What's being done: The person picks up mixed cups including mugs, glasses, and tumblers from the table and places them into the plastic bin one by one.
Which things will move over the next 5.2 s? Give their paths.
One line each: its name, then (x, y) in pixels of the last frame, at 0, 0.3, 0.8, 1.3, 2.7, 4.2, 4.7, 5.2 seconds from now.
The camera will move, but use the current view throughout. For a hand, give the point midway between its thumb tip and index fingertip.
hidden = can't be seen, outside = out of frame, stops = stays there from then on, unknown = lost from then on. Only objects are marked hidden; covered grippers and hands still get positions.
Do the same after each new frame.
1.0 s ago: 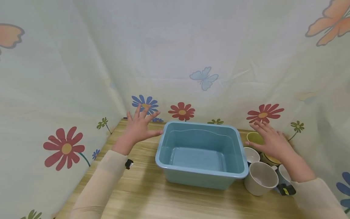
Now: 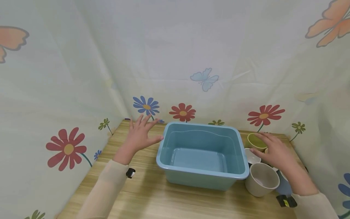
left hand: (158, 128) (158, 130) (158, 131) (157, 134) (159, 142) stops
right hand: (247, 142) (248, 145) (249, 148) (251, 151) (249, 167) (251, 172) stops

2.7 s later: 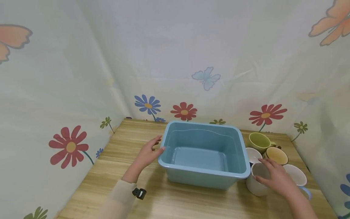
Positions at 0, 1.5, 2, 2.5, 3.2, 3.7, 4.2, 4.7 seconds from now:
white ceramic mug: (261, 180) (261, 180) (261, 180) (259, 180) (257, 180) (258, 181) (262, 178) (267, 174)
right hand: (250, 166) (252, 171) (251, 172) (251, 171) (250, 172) (251, 173) (256, 169) (262, 165)

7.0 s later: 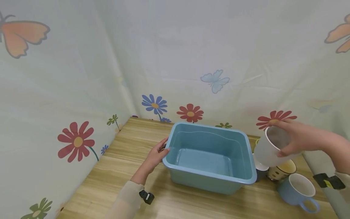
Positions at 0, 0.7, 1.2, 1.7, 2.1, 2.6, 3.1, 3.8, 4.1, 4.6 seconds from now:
white ceramic mug: (272, 147) (263, 140) (253, 139) (243, 143) (235, 145) (227, 147) (218, 148) (210, 149) (206, 149) (202, 148)
right hand: (266, 139) (256, 134) (245, 134) (235, 138) (227, 141) (218, 143) (209, 143) (202, 143) (198, 143) (194, 142)

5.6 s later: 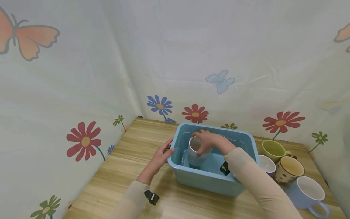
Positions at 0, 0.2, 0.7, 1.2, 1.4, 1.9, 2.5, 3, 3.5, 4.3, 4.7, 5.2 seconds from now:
white ceramic mug: (197, 151) (196, 153) (194, 153) (192, 153) stops
right hand: (190, 145) (189, 145) (187, 146) (185, 146) (184, 146) (182, 146) (180, 148) (180, 148) (182, 142) (187, 136) (188, 134) (195, 131)

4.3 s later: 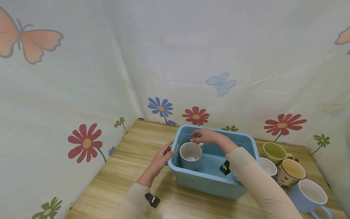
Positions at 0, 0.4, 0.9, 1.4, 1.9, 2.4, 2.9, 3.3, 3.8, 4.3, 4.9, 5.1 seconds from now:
right hand: (187, 138) (188, 136) (195, 134) (206, 134) (220, 136) (233, 144) (239, 151) (245, 156) (253, 165) (258, 169) (269, 175) (274, 176)

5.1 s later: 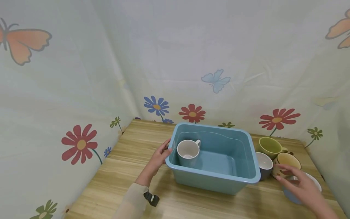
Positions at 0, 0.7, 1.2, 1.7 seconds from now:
right hand: (270, 170) (290, 170) (292, 171) (294, 168)

